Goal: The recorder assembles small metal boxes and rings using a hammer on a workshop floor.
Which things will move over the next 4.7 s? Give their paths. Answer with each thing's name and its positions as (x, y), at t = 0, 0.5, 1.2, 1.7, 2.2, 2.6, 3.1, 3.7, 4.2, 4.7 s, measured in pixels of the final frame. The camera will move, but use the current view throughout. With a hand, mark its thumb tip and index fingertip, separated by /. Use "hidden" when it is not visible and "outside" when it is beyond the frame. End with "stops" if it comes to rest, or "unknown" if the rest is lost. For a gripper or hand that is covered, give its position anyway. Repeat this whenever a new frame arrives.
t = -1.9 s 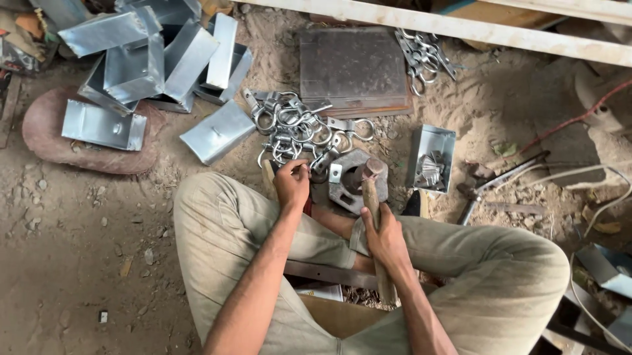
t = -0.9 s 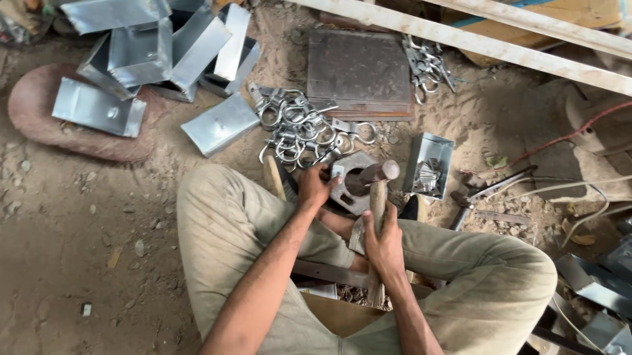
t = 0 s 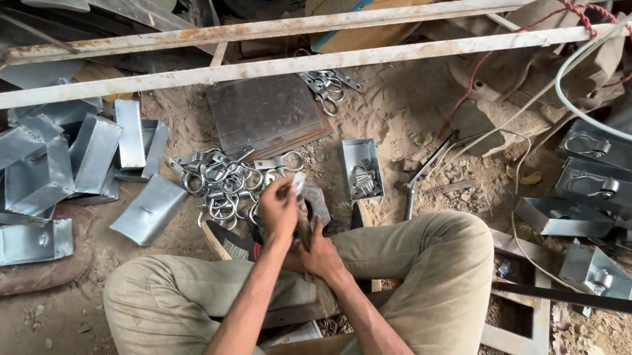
wooden-handled hammer: (310, 247) (316, 254) (295, 266) stops
open metal box of small plates: (362, 170) (362, 170) (361, 172) (361, 166) (352, 170) (354, 176) (347, 179) (339, 183) stops
left hand: (297, 188)/(294, 178) (317, 190)/(318, 181) (254, 223)/(252, 216) (256, 224)/(254, 216) (255, 226)/(253, 217) (258, 229)/(256, 220) (252, 214)/(234, 193) (244, 200)/(231, 194) (195, 203)/(203, 200) (216, 200)/(233, 199)
right hand: (298, 244)/(324, 216) (298, 246)/(306, 233) (344, 201)/(383, 168) (356, 188)/(394, 150) (349, 191)/(384, 154) (355, 189)/(380, 165) (336, 197)/(327, 184) (312, 234)/(310, 220) (270, 199)/(264, 179) (235, 193)/(237, 189)

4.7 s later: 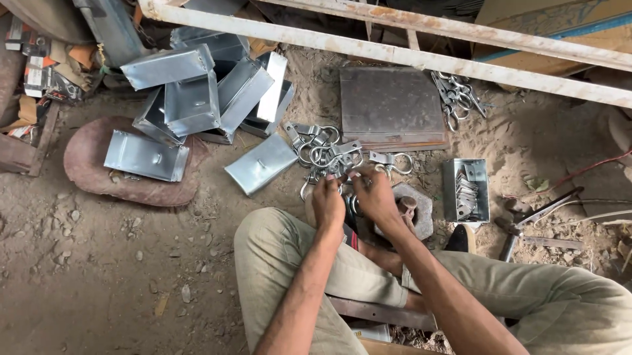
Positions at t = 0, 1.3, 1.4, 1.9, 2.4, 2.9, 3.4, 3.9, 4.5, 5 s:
wooden-handled hammer: (409, 225) (409, 225) (409, 225) (409, 225) (409, 225) (429, 268) (426, 269) (427, 272) (434, 275) (440, 275)
metal ring with tab: hidden (267, 155) (272, 158) (254, 160) stops
metal ring with tab: hidden hidden hidden hidden hidden (327, 188) (323, 182) (270, 139) (289, 139) (289, 139)
left hand: (328, 177)/(339, 181) (271, 167)/(269, 162) (281, 168)/(275, 163) (319, 174)/(328, 182) (323, 183)/(320, 174) (347, 213)/(337, 199) (332, 185)/(327, 184) (314, 172)/(288, 162) (326, 198)/(311, 181) (310, 189)/(304, 183)
right hand: (354, 176)/(352, 173) (351, 217)/(345, 198) (351, 209)/(353, 199) (344, 231)/(343, 222) (419, 242)/(420, 228) (384, 257)/(395, 226) (386, 257)/(394, 226) (385, 259)/(403, 221) stops

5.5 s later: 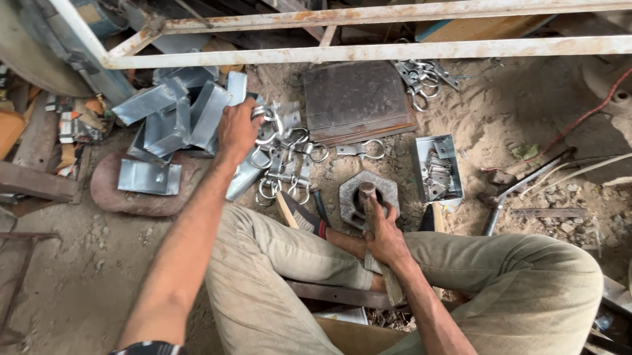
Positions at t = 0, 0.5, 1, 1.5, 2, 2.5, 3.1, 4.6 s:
metal ring with tab: (234, 160) (234, 160) (234, 160) (234, 160) (234, 160) (234, 160) (242, 161) (249, 157)
metal ring with tab: hidden (274, 171) (276, 177) (269, 107) (284, 96) stops
left hand: (267, 127)/(260, 110) (297, 193)/(282, 185) (293, 187)/(285, 184) (252, 113)/(233, 114) (271, 182)/(266, 176) (273, 186)/(262, 176) (263, 177)/(262, 166) (249, 160)/(241, 154)

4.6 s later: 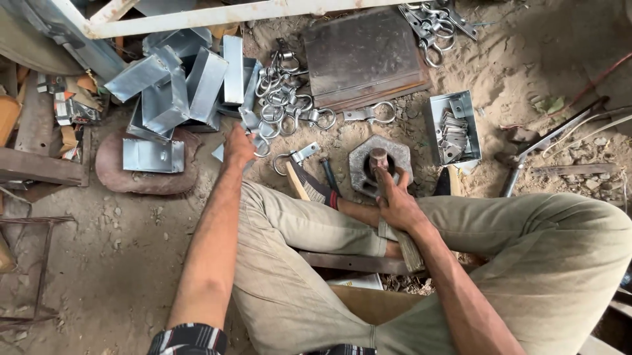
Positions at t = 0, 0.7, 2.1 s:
metal ring with tab: (254, 134) (267, 118) hidden
metal ring with tab: (294, 159) (293, 151) (265, 51)
left hand: (254, 137)/(245, 131) (275, 160)/(279, 151) (251, 60)/(262, 67)

